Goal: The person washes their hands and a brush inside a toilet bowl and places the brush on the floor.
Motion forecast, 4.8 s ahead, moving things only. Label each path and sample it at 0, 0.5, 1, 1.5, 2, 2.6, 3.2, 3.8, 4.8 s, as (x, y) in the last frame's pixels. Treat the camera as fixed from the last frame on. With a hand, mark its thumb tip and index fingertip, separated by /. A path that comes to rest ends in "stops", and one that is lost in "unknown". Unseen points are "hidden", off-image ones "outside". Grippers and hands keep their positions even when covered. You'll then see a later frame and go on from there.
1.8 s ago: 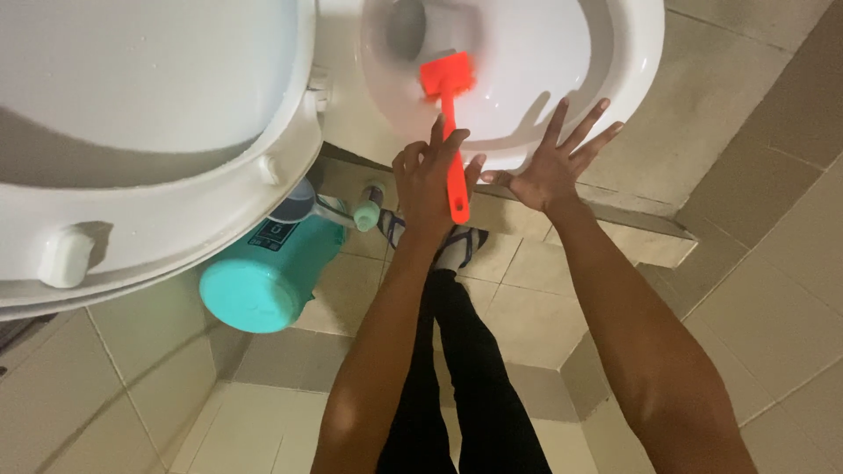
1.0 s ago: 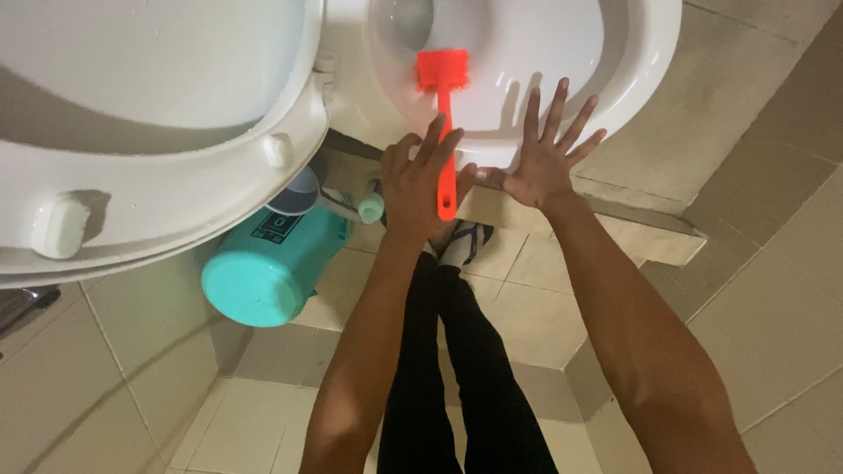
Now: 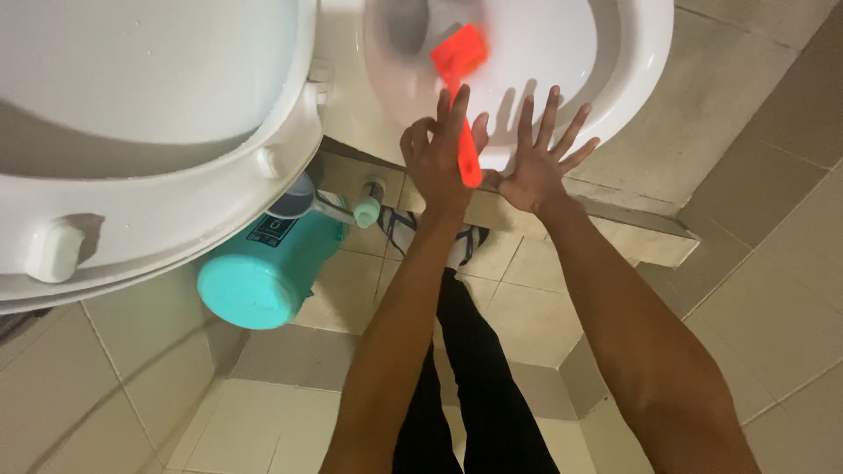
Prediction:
orange toilet brush: (457, 92) (450, 72) (462, 108) (457, 164) (485, 154) (534, 93) (500, 48) (540, 87) (505, 173)
left hand: (480, 117)/(462, 91) (477, 96)/(460, 84) (483, 154)/(474, 134) (486, 218)/(474, 181) (502, 219)/(490, 186) (540, 158)/(546, 117) (527, 108)/(522, 70) (545, 154)/(550, 114) (530, 232)/(514, 194)
right hand: (473, 180)/(533, 98) (472, 182)/(535, 100) (477, 184)/(534, 97) (467, 180)/(537, 95) (499, 163)/(597, 93) (504, 158)/(601, 81) (499, 167)/(603, 76) (513, 162)/(596, 80) (478, 179)/(495, 138)

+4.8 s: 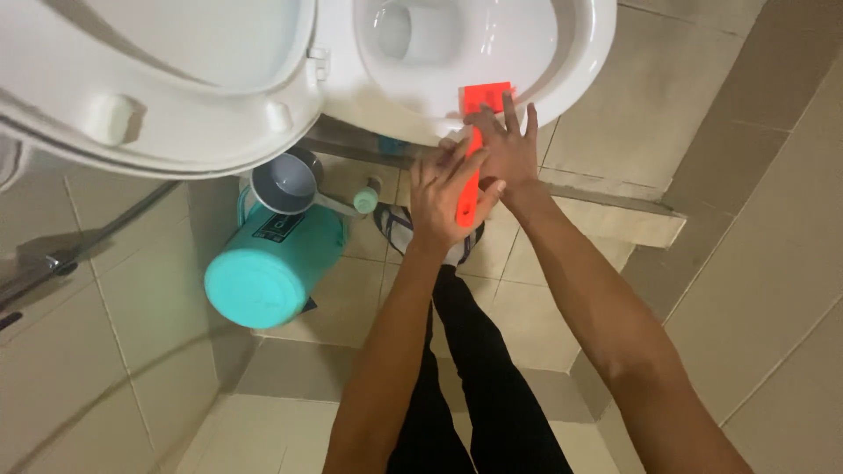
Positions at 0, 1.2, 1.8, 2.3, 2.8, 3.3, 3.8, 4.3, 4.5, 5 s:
orange toilet brush: (477, 142) (437, 128) (446, 133) (439, 134) (478, 86) (505, 83) (481, 69) (514, 33) (522, 60) (521, 45)
left hand: (503, 185)/(483, 148) (457, 179)/(439, 141) (481, 180)/(453, 147) (477, 182)/(446, 147) (503, 156)/(480, 117) (518, 163)/(506, 122) (493, 146)/(481, 99) (521, 110)/(510, 64) (527, 142)/(517, 97) (529, 127)/(521, 75)
right hand: (456, 157)/(468, 120) (431, 167)/(413, 124) (439, 162)/(431, 130) (435, 159)/(426, 128) (477, 142)/(551, 69) (482, 137)/(551, 61) (475, 135)/(553, 53) (483, 128)/(551, 53) (485, 126)/(550, 55) (492, 128)/(549, 55)

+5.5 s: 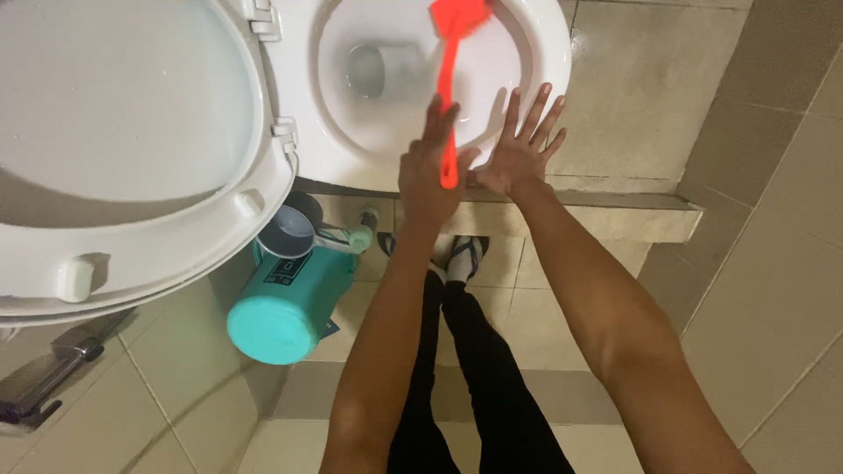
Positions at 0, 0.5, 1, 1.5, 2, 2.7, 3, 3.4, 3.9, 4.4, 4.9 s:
orange toilet brush: (445, 76) (474, 92) (458, 76) (464, 83) (481, 116) (472, 95) (465, 102) (446, 102) (440, 66) (457, 90) (471, 121)
left hand: (475, 152)/(454, 105) (491, 175)/(478, 130) (484, 153)/(466, 109) (487, 162)/(468, 117) (499, 197)/(484, 156) (491, 177)/(477, 135) (486, 186)/(469, 146) (467, 183)/(450, 142) (467, 148)/(448, 108) (476, 169)/(463, 127) (490, 204)/(479, 166)

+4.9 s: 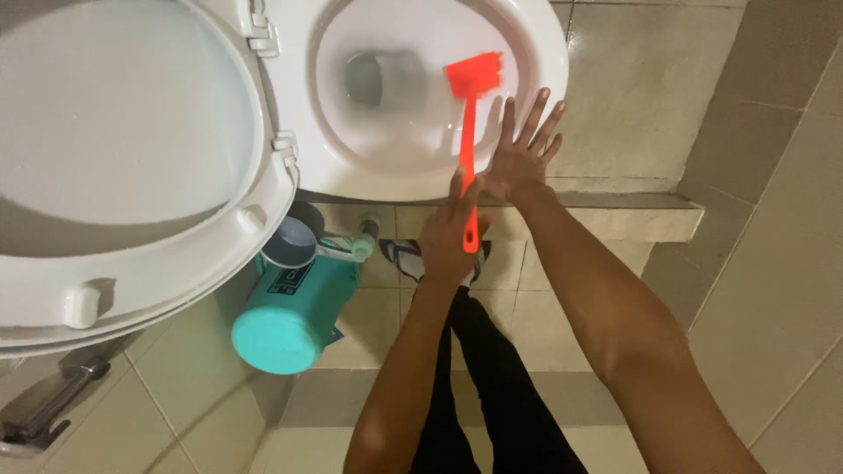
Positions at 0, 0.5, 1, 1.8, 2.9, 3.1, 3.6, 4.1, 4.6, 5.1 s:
orange toilet brush: (468, 137) (463, 123) (452, 94) (448, 141) (463, 119) (451, 145) (462, 164) (416, 188) (479, 189) (488, 130)
left hand: (489, 218)/(476, 182) (483, 199)/(472, 163) (474, 171)/(462, 133) (468, 216)/(451, 179) (483, 190)/(468, 156) (475, 214)/(460, 180) (483, 226)/(469, 196) (438, 245)/(417, 217) (493, 256)/(477, 225) (509, 205)/(492, 167)
right hand: (464, 184)/(515, 96) (467, 186)/(517, 98) (469, 176)/(515, 96) (457, 188)/(517, 98) (462, 183)/(515, 92) (463, 178)/(517, 90) (464, 186)/(493, 112) (433, 208)/(417, 158) (495, 204)/(483, 161) (493, 152)/(491, 107)

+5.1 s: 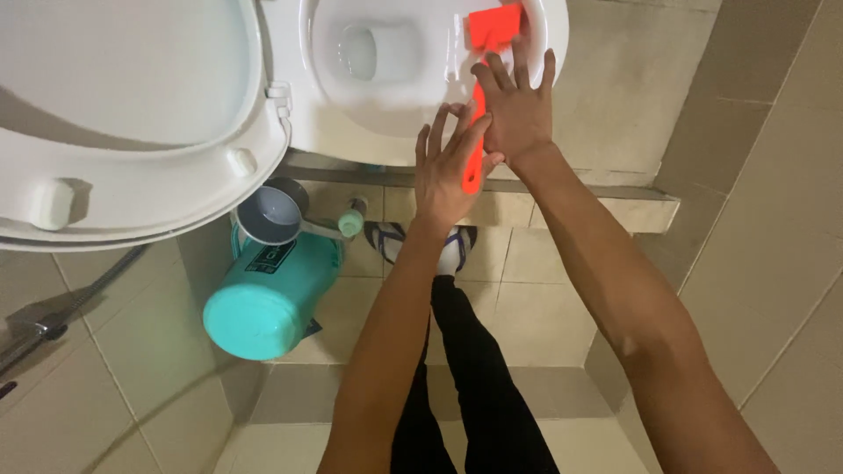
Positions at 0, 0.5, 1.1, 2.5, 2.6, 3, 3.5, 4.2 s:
orange toilet brush: (479, 87) (440, 144) (394, 125) (395, 172) (409, 193) (451, 264) (489, 244) (478, 230)
left hand: (500, 160)/(484, 117) (462, 193)/(443, 164) (419, 162)/(396, 136) (429, 227)/(407, 190) (431, 256)/(405, 218) (465, 333)/(451, 323) (438, 297)/(435, 279) (422, 238)/(425, 219)
right hand: (483, 117)/(481, 70) (444, 173)/(440, 126) (397, 149)/(381, 104) (391, 191)/(389, 136) (409, 182)/(402, 152) (448, 304)/(438, 264) (474, 271)/(468, 258) (466, 237)/(457, 222)

